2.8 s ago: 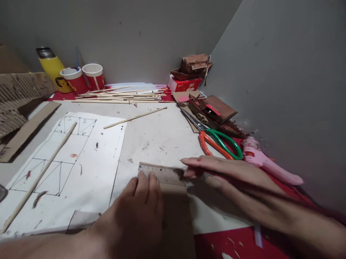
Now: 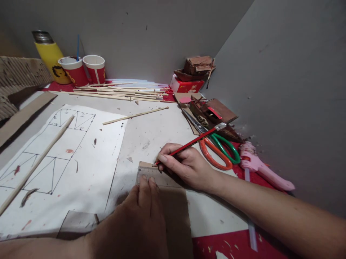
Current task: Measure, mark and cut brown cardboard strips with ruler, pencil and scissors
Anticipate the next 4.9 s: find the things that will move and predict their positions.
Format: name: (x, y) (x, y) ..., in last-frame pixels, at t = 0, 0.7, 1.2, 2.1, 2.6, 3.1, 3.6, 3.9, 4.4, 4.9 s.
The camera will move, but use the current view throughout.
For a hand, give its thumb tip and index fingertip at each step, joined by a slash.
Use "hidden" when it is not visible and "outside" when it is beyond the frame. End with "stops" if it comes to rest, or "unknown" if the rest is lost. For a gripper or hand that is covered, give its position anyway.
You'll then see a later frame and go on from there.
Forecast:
red and black pencil: (189, 145) (215, 189) (222, 209) outside (223, 241) (225, 234) (221, 230) (218, 228) (221, 231) (218, 225)
clear plastic ruler: (170, 181) (174, 179) (181, 180) (212, 234) (175, 212) (181, 204) (178, 202) (172, 199) (176, 202) (175, 198)
left hand: (159, 217)/(161, 193) (154, 213)/(157, 189) (157, 239)/(159, 195) outside/(173, 258) outside/(177, 240) outside/(174, 243) outside/(171, 241) outside/(165, 232) outside/(165, 228) outside/(168, 220)
right hand: (158, 156)/(159, 167) (181, 176)/(174, 165) (218, 194)/(198, 179) outside/(241, 240) (210, 216)/(190, 199) (213, 208)/(192, 197) (216, 209)/(197, 198) (213, 211)/(195, 199) (215, 211)/(197, 203) (216, 207)/(197, 208)

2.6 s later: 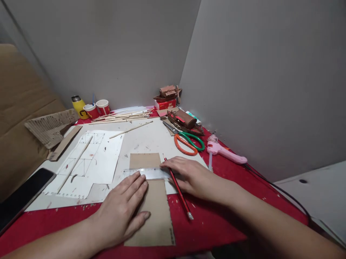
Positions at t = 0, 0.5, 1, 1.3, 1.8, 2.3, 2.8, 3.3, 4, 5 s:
red and black pencil: (177, 187) (179, 184) (179, 184) (176, 181) (177, 183) (177, 181) (178, 182) (175, 180) stops
left hand: (144, 210)/(149, 184) (139, 209)/(146, 183) (138, 213)/(147, 187) (136, 218)/(146, 187) (137, 215)/(147, 186) (142, 217)/(150, 184) (143, 221)/(150, 181) (142, 215)/(151, 178) (139, 212)/(151, 179) (149, 219)/(151, 181)
right hand: (170, 176)/(160, 169) (174, 173)/(163, 170) (177, 174)/(167, 170) (175, 175)/(164, 169) (177, 175)/(165, 172) (177, 173)/(166, 175) (178, 176)/(166, 173) (175, 173)/(163, 169) stops

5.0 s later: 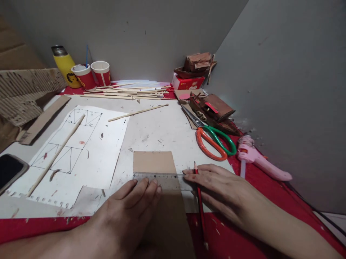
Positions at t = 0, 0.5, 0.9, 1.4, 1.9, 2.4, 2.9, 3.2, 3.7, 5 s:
red and black pencil: (200, 201) (201, 203) (272, 165) (191, 151) (192, 155) (194, 157) (198, 163) (197, 161) (198, 162) (208, 205)
left hand: (156, 245)/(162, 192) (144, 241)/(163, 192) (145, 240)/(162, 192) (160, 243)/(162, 192) (162, 243)/(161, 192) (162, 242)/(162, 192) (161, 241)/(163, 191) (164, 242)/(162, 192) (162, 241)/(162, 191) (156, 248)/(160, 191)
right hand: (199, 188)/(183, 179) (200, 188)/(184, 176) (205, 171)/(187, 167) (162, 165)/(165, 169) (162, 167)/(164, 172) (162, 168)/(163, 174) (162, 171)/(161, 176) (163, 169)/(163, 175) (163, 171)/(162, 175) (190, 195)/(179, 175)

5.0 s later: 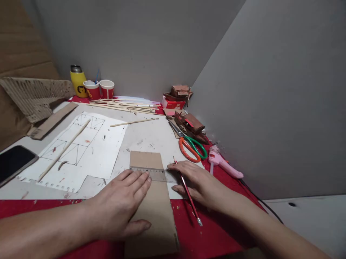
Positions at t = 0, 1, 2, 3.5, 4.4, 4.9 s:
red and black pencil: (187, 190) (188, 186) (202, 167) (195, 182) (191, 188) (194, 189)
clear plastic ruler: (158, 176) (158, 160) (163, 143) (166, 171) (172, 174) (178, 173)
wide rectangular brown cardboard piece: (149, 201) (144, 180) (145, 187) (155, 195) stops
left hand: (148, 224)/(152, 181) (130, 163)/(127, 152) (136, 165)/(139, 148) (141, 192)/(151, 179) (141, 195)/(154, 181) (157, 195)/(158, 182)
right hand: (174, 185)/(167, 169) (170, 175)/(166, 166) (183, 159)/(180, 144) (183, 178)/(174, 168) (184, 177)/(173, 174) (187, 175)/(174, 174)

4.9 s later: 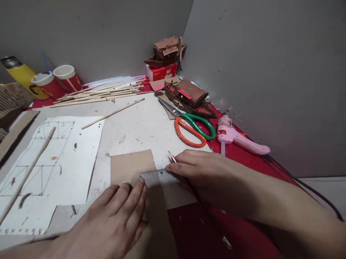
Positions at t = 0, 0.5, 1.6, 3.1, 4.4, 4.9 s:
red and black pencil: (196, 195) (196, 193) (197, 196) (183, 156) (167, 152) (165, 148)
clear plastic ruler: (172, 176) (173, 176) (174, 176) (164, 182) (161, 184) (157, 183)
left hand: (144, 219)/(147, 193) (143, 219)/(150, 191) (145, 222)/(152, 192) (147, 212)/(151, 186) (151, 215)/(153, 191) (150, 217)/(154, 191)
right hand: (185, 175)/(168, 177) (187, 178)/(169, 176) (188, 179)/(171, 179) (140, 168)/(143, 178) (138, 169)/(145, 178) (139, 166)/(147, 173)

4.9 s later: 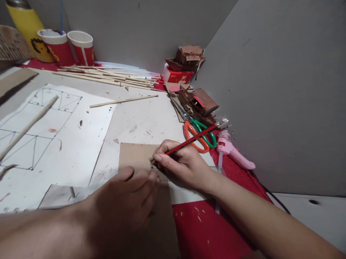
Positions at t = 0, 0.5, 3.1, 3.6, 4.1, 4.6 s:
red and black pencil: (188, 142) (189, 144) (179, 199) (178, 198) (179, 193) (181, 189)
clear plastic ruler: (165, 176) (165, 177) (155, 179) (151, 179) (144, 175) (150, 174)
left hand: (156, 208)/(161, 184) (156, 206)/(159, 187) (125, 258)/(143, 221) outside/(144, 221) (130, 255)/(146, 219) (121, 239)/(141, 210)
right hand: (155, 155)/(161, 165) (155, 156)/(159, 165) (164, 183)/(152, 179) (163, 182)/(151, 182) unknown

